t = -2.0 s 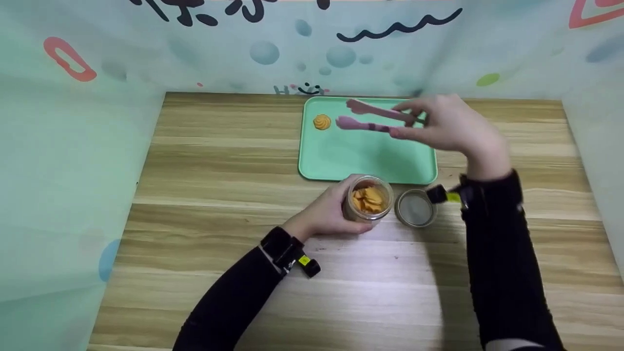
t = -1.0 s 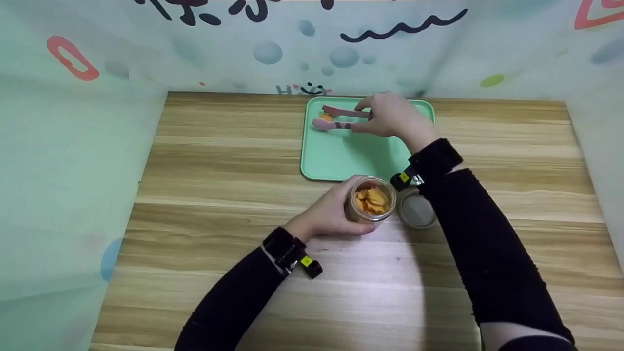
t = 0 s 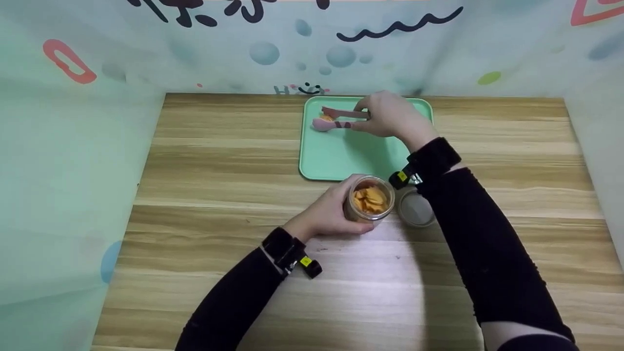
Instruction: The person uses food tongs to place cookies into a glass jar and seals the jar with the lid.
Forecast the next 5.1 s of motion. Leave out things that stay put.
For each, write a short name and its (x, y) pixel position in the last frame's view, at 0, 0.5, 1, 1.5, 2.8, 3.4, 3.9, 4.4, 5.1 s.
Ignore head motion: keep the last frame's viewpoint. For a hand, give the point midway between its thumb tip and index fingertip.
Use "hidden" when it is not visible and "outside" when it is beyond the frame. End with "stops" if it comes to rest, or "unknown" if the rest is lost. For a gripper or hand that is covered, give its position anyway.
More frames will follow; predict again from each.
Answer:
pink-tipped food tongs: (362, 121) (371, 121) (396, 118) (453, 165) (445, 205) (445, 206) (447, 205) (450, 188) (451, 155)
round golden swirl cookie: (327, 118) (333, 120) (346, 110) (379, 152) (373, 198) stops
right hand: (353, 115) (361, 116) (382, 112) (437, 158) (427, 200) (426, 202) (429, 200) (436, 182) (445, 145)

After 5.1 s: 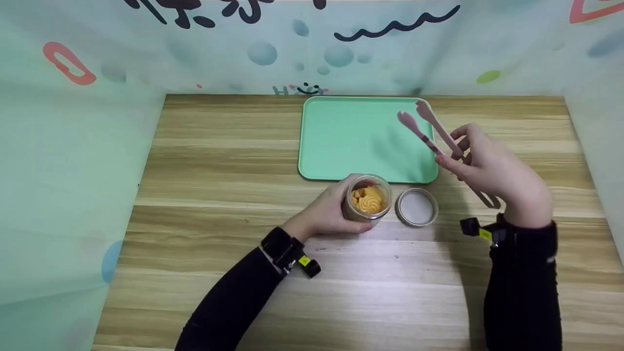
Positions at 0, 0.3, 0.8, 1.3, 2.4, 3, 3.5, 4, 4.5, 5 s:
round white jar lid: (416, 207) (416, 207) (416, 207) (416, 207) (414, 206) (430, 164) (396, 164) (376, 170) (372, 189) (370, 194)
right hand: (443, 144) (448, 138) (453, 150) (452, 147) (405, 200) (424, 158) (393, 155) (381, 170) (380, 192) (371, 188)

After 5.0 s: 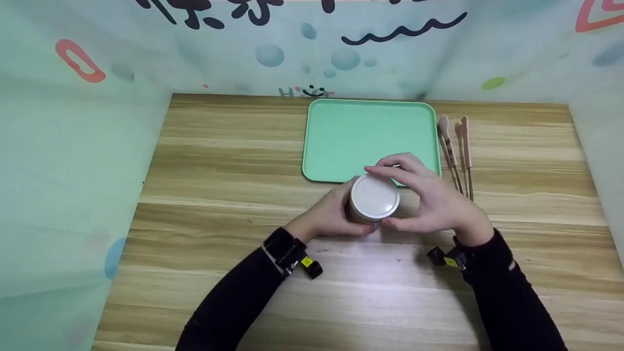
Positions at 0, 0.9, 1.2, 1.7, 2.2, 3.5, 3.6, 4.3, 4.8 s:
right hand: (375, 190) (395, 180) (364, 186) (361, 193) (357, 196) (366, 194) stops

